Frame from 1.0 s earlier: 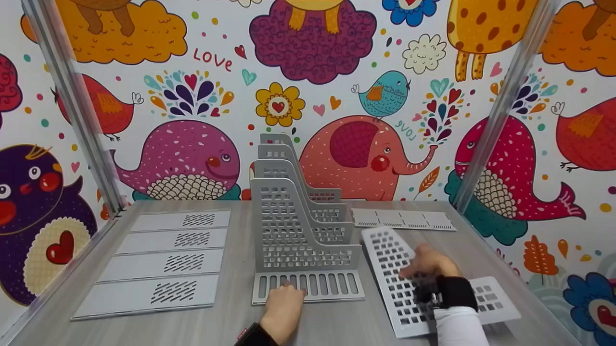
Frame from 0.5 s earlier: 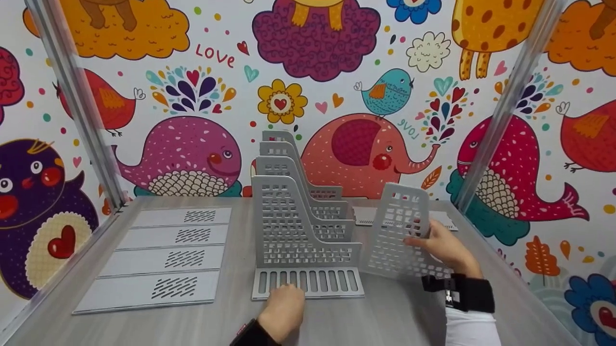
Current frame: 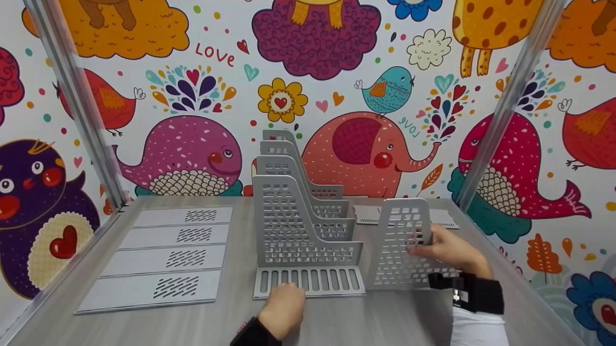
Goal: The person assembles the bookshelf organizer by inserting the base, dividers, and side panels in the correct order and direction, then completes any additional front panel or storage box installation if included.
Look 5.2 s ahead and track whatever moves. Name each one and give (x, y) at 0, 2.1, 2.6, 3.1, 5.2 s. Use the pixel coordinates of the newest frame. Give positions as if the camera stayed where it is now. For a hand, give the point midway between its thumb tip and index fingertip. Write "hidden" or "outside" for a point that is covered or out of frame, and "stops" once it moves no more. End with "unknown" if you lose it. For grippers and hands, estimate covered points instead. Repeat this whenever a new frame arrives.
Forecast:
gray perforated L-shaped side panel: (404, 254) (341, 258) (342, 257) (311, 258) (317, 280)
gray file rack with dividers: (301, 222) (301, 222) (301, 222) (301, 222) (313, 214)
right hand: (405, 249) (344, 260) (381, 283) (359, 287) (392, 225)

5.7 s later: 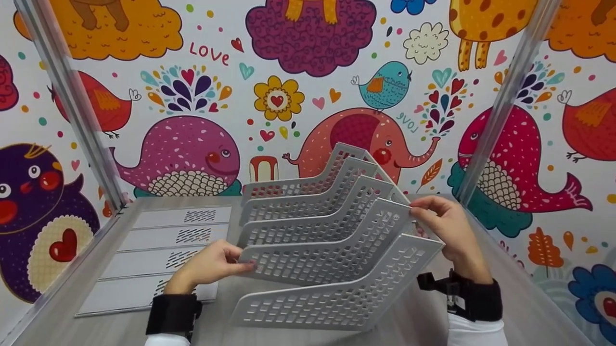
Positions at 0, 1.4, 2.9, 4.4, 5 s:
gray perforated L-shaped side panel: (351, 302) (371, 314) (370, 315) (388, 319) (409, 306)
gray file rack with dividers: (337, 231) (346, 241) (347, 242) (362, 243) (387, 237)
gray flat grooved base plate: (164, 255) (164, 255) (164, 255) (182, 260) (236, 272)
left hand: (254, 274) (303, 291) (290, 257) (226, 287) (284, 309)
right hand: (409, 212) (409, 215) (387, 194) (402, 194) (438, 192)

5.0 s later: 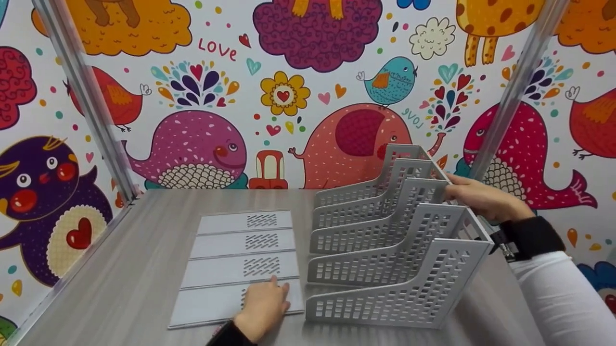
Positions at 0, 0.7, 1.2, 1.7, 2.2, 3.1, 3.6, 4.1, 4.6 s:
gray perforated L-shaped side panel: (409, 298) (426, 298) (427, 297) (430, 299) (429, 301) (426, 300) (434, 296) stops
gray file rack with dividers: (390, 231) (402, 230) stops
gray flat grooved base plate: (242, 261) (272, 270) stops
left hand: (288, 298) (313, 319) (317, 318) (317, 318) (317, 318) (315, 319) (317, 324) (313, 323) (311, 324)
right hand: (440, 187) (451, 187) (447, 188) (451, 187) (449, 190) (446, 299) (342, 321) (342, 311) (343, 309)

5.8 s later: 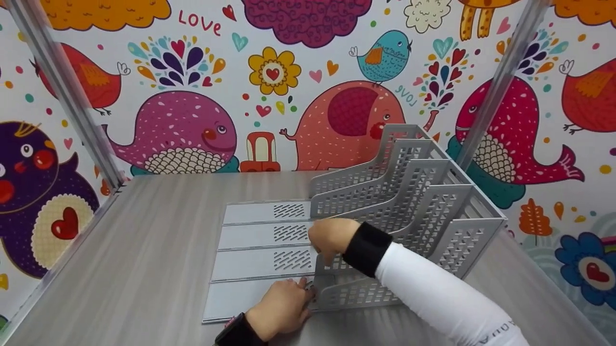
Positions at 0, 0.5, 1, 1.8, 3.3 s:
right hand: (328, 261) (325, 251) (321, 244) (331, 221) (334, 186)

